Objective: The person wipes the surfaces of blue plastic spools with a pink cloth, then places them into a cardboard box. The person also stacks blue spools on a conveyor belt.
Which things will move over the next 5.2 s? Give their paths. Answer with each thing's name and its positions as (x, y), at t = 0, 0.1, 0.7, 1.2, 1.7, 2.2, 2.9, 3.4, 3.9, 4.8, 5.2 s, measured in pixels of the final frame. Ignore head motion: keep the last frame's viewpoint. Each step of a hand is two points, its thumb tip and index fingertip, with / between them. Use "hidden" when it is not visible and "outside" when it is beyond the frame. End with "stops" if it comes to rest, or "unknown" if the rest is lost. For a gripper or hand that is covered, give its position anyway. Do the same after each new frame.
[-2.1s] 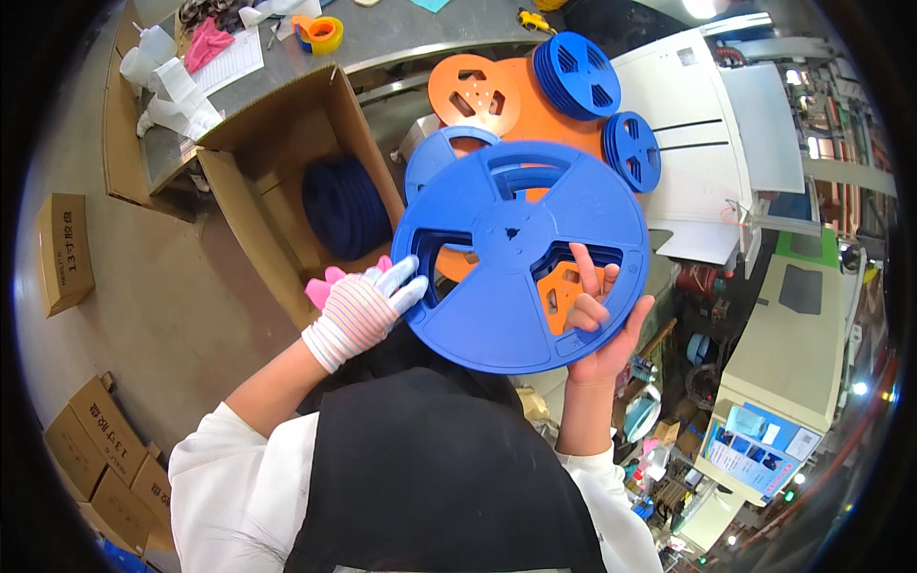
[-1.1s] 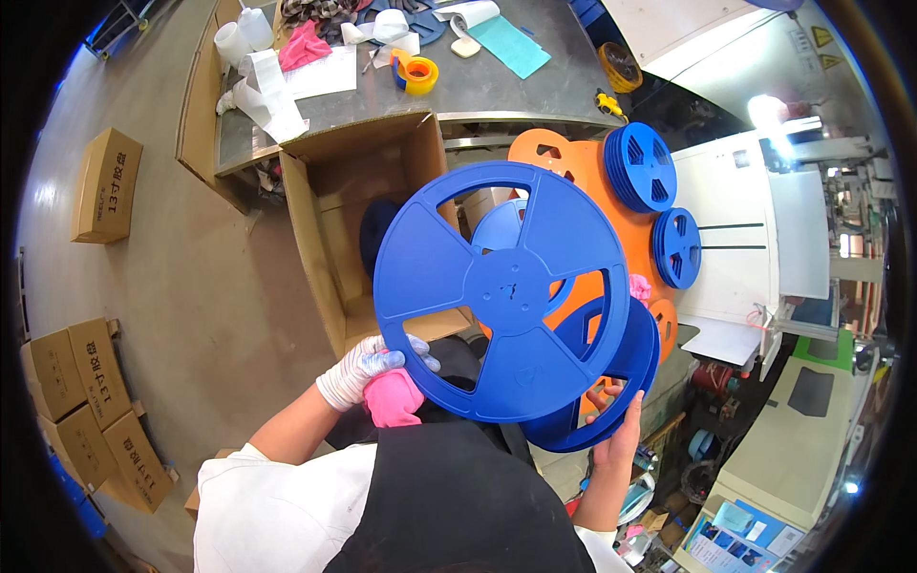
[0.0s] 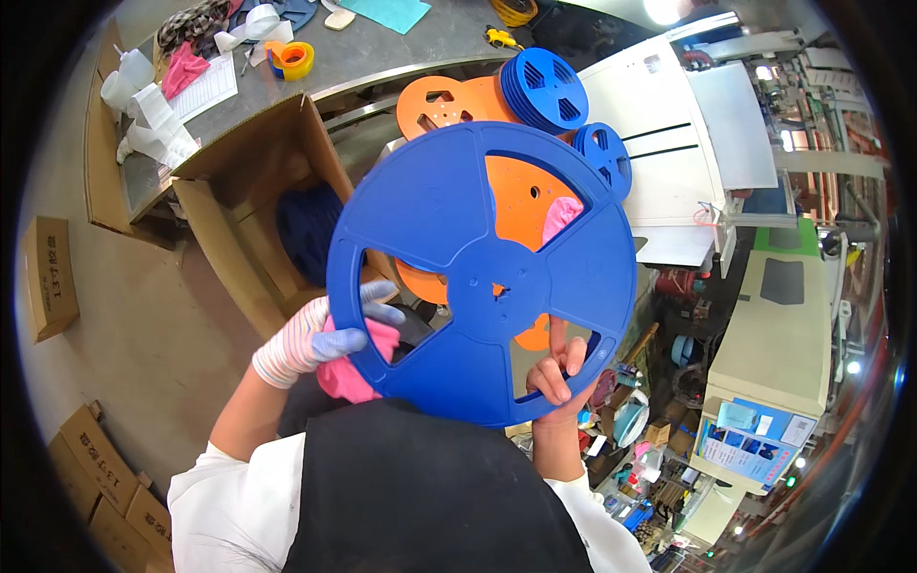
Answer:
pink cloth: (352, 367) (351, 378) (343, 388) (338, 387) (361, 371) (452, 291) (518, 321) (473, 296) (461, 347) (579, 254) (473, 218)
blue plastic spool: (490, 284) (495, 283) (484, 304) (479, 306) (502, 304) (499, 304) (480, 312) (498, 313) (517, 303) stops
left hand: (361, 338)/(390, 294) (371, 345)/(390, 315) (366, 355)/(391, 338) (351, 351)/(378, 335) (384, 324)/(401, 316) (495, 342)/(529, 296) (546, 378)/(589, 362) (498, 358)/(557, 333) (478, 398)/(507, 380) (561, 304)/(619, 267) (452, 200)/(480, 170)
right hand: (596, 348)/(575, 371) (610, 339)/(587, 339) (515, 333)/(514, 328) (673, 297)/(672, 305) (552, 343)/(476, 305) (530, 334)/(486, 297) (521, 351)/(474, 317) (525, 345)/(489, 311) (568, 322)/(506, 292) (578, 345)/(508, 303) (567, 346)/(489, 316)

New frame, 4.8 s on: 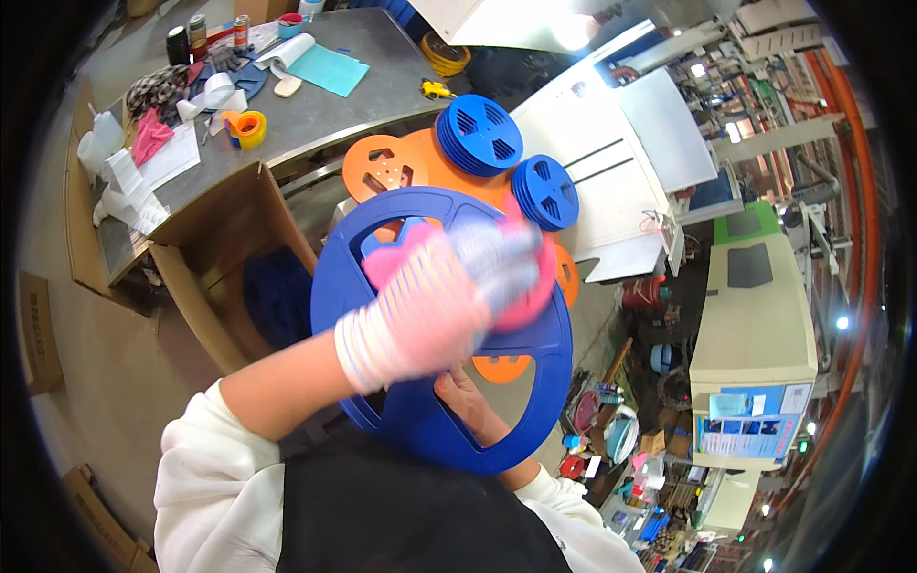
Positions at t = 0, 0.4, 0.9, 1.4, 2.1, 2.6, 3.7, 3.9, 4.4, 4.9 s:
pink cloth: (487, 272) (396, 258) (261, 342) (324, 399) (329, 420) (431, 458) (400, 281) (388, 331) (392, 320) (296, 362)
blue plastic spool: (441, 329) (448, 329) (428, 290) (393, 254) (420, 303) (479, 307) (416, 345) (411, 344) (416, 336) (483, 303)
left hand: (481, 319)/(524, 276) (378, 245)/(396, 216) (252, 336)/(236, 291) (317, 363)/(322, 349) (324, 378)/(347, 379) (425, 474)/(454, 404) (427, 343)/(468, 298) (439, 388)/(482, 348) (447, 370)/(482, 328) (297, 372)/(299, 336)
right hand: (508, 355)/(443, 329) (498, 357)/(427, 343) (484, 303)/(408, 302) (522, 302)/(518, 262) (568, 338)/(563, 298) (466, 339)/(439, 298) (492, 384)/(417, 362) (514, 379)/(438, 355) (513, 369)/(435, 350) (539, 326)/(466, 297)

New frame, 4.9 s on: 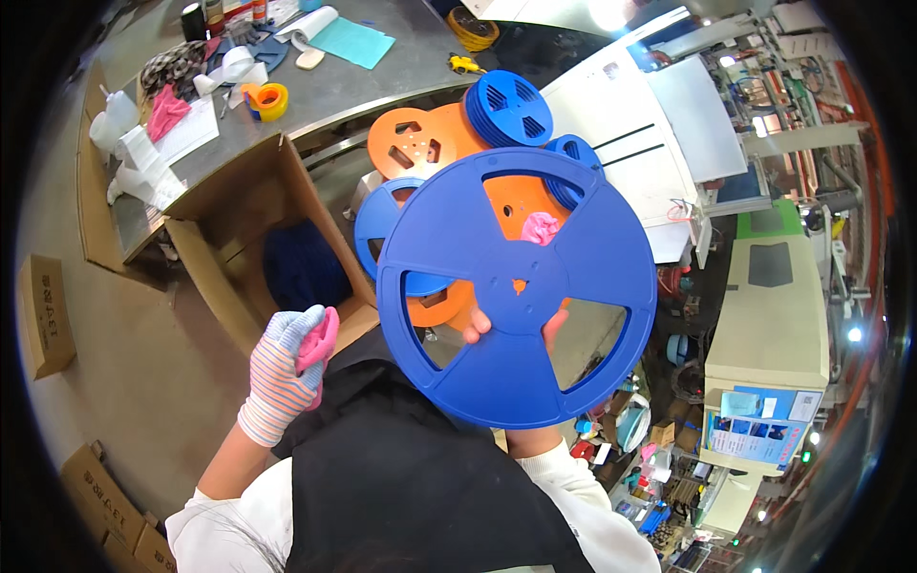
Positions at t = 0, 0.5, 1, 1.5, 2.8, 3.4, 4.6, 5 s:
pink cloth: (318, 341) (267, 380) (302, 442) (336, 439) (286, 383) (271, 387) (306, 382) (347, 388)
blue plastic spool: (517, 285) (429, 253) (255, 297) (238, 260) (284, 262) (267, 303) (297, 264) (297, 264)
blue plastic spool: (390, 229) (390, 229) (390, 229) (390, 229) (419, 232) (422, 237) (494, 331) (504, 495)
left hand: (318, 351)/(323, 314) (334, 373)/(334, 343) (263, 421)/(269, 403) (291, 432)/(289, 400) (256, 355)/(267, 340) (247, 363)/(256, 355) (306, 350)/(300, 341) (365, 370)/(361, 361)
right hand: (572, 312)/(499, 277) (455, 270)/(360, 274) (356, 264)/(341, 263) (442, 271)/(425, 275) (430, 300)/(433, 286) (427, 303)/(425, 274) (469, 401)/(493, 367) (508, 524)/(500, 521)

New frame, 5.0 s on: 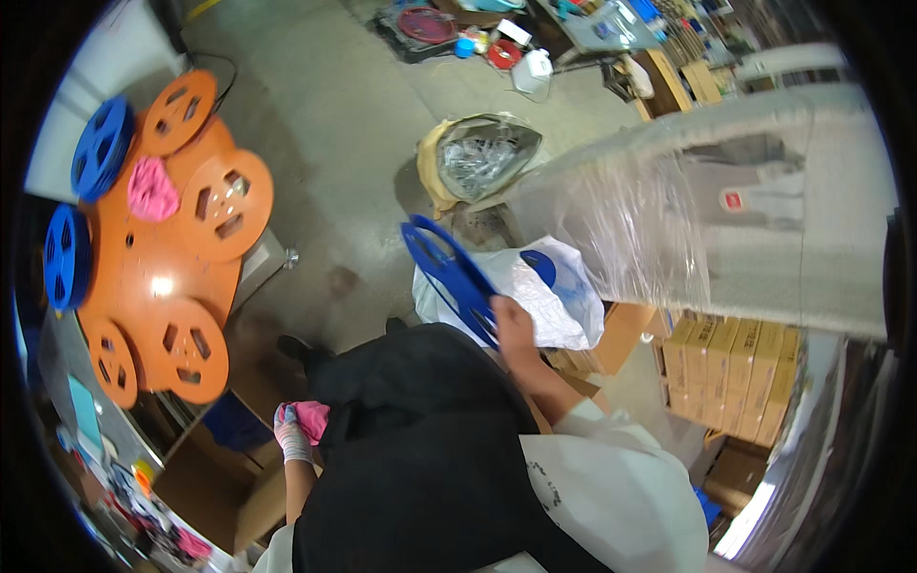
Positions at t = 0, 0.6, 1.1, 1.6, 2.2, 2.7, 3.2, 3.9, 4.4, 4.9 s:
pink cloth: (308, 420) (316, 400) (288, 428) (178, 437) (108, 405) (151, 424) (174, 372) (175, 501) (126, 422) (162, 371)
blue plastic spool: (451, 279) (567, 287) hidden hidden hidden hidden hidden hidden hidden hidden
stack of blue spools: (66, 256) (66, 256) (66, 256) (66, 256) (66, 256) (66, 256) (77, 253) (127, 378) (145, 407) (144, 368)
left hand: (287, 404)/(283, 400) (297, 379)/(285, 368) (254, 426)/(252, 416) (178, 462)/(166, 432) (110, 438)/(116, 409) (155, 435)/(157, 429) (180, 404)/(184, 397) (186, 516)/(183, 513) (159, 439)/(129, 424) (201, 408)/(187, 382)
right hand: (492, 306)/(489, 303) (609, 269)/(614, 263) (330, 339)/(317, 316) (175, 408)/(161, 403) (105, 382)/(103, 393) (78, 296)/(64, 282) (93, 300)/(88, 289) (70, 352)/(82, 370) (87, 393)/(110, 424) (145, 301)/(152, 345)

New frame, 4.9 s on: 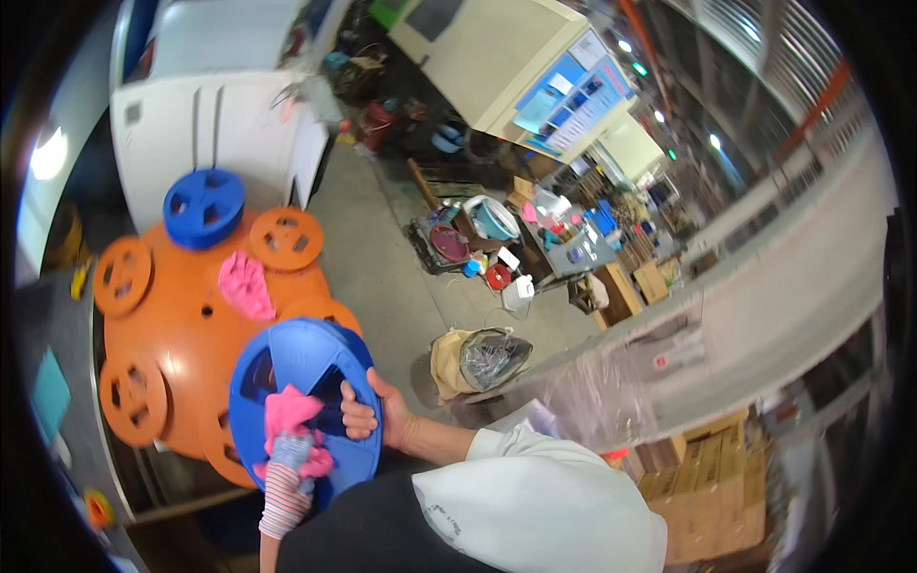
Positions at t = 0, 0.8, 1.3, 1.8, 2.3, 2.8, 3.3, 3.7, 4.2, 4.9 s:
pink cloth: (291, 427) (321, 436) (340, 452) (326, 475) (265, 548) (256, 560) outside outside outside (225, 521)
stack of blue spools: (304, 413) (347, 390) (334, 416) (335, 426) (301, 418) (265, 437) (294, 412) (290, 415) (275, 418) (277, 457)
blue plastic spool: hidden hidden hidden hidden hidden (238, 474) (212, 532) (217, 544) (231, 571) outside
left hand: (320, 470)/(325, 443) (328, 467)/(342, 443) (357, 498)/(380, 477) (364, 501)/(369, 486) (258, 548)/(222, 532) (301, 538)/(283, 523) outside outside outside (271, 514)/(235, 499)
right hand: (381, 366)/(362, 396) (416, 359)/(397, 385) (414, 364)/(399, 393) (396, 362)/(386, 393) (387, 358)/(373, 394) (305, 371)/(289, 410) (294, 380)/(281, 404) (294, 385)/(286, 405) (330, 372)/(307, 397) (335, 398)/(325, 433)

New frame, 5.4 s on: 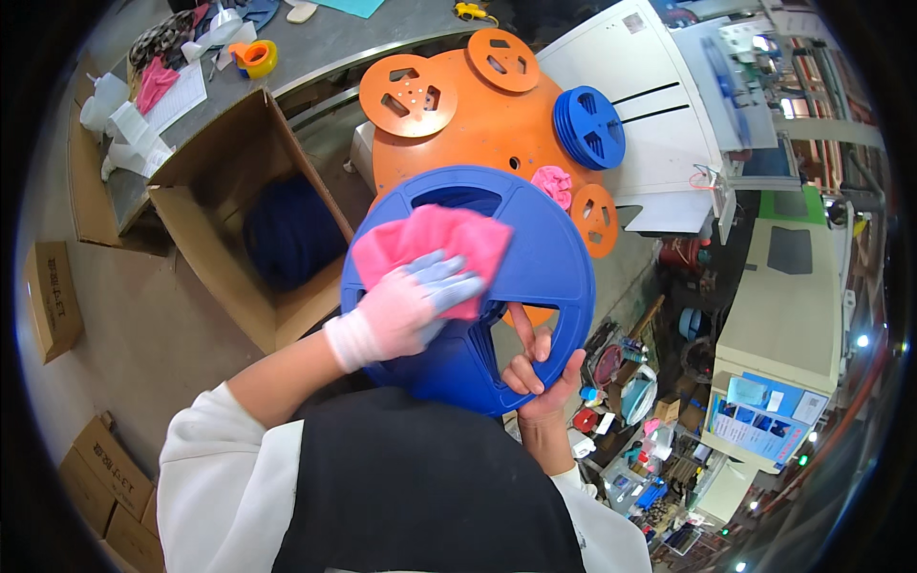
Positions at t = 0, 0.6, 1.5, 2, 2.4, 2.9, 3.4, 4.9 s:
pink cloth: (434, 251) (438, 263) (368, 273) (291, 292) (324, 339) (290, 353) (273, 326) (425, 201)
stack of blue spools: (468, 291) (466, 285) (466, 275) (476, 260) (517, 268) (497, 273) (487, 277) (441, 286)
blue plastic spool: hidden hidden hidden (476, 250) (398, 209) (351, 223) (247, 251) (270, 235)
left hand: (442, 321)/(483, 285) (443, 321)/(485, 286) (351, 311)/(370, 281) (354, 334)/(380, 288) (322, 312)/(334, 294) (276, 312)/(295, 301) (252, 290)/(256, 288) (456, 273)/(485, 238)
right hand: (588, 347)/(544, 357) (589, 339)/(542, 350) (594, 332)/(548, 340) (607, 309)/(572, 304) (606, 293)/(564, 290) (596, 295)/(558, 295) (591, 293)/(551, 291) (577, 323)/(532, 343)

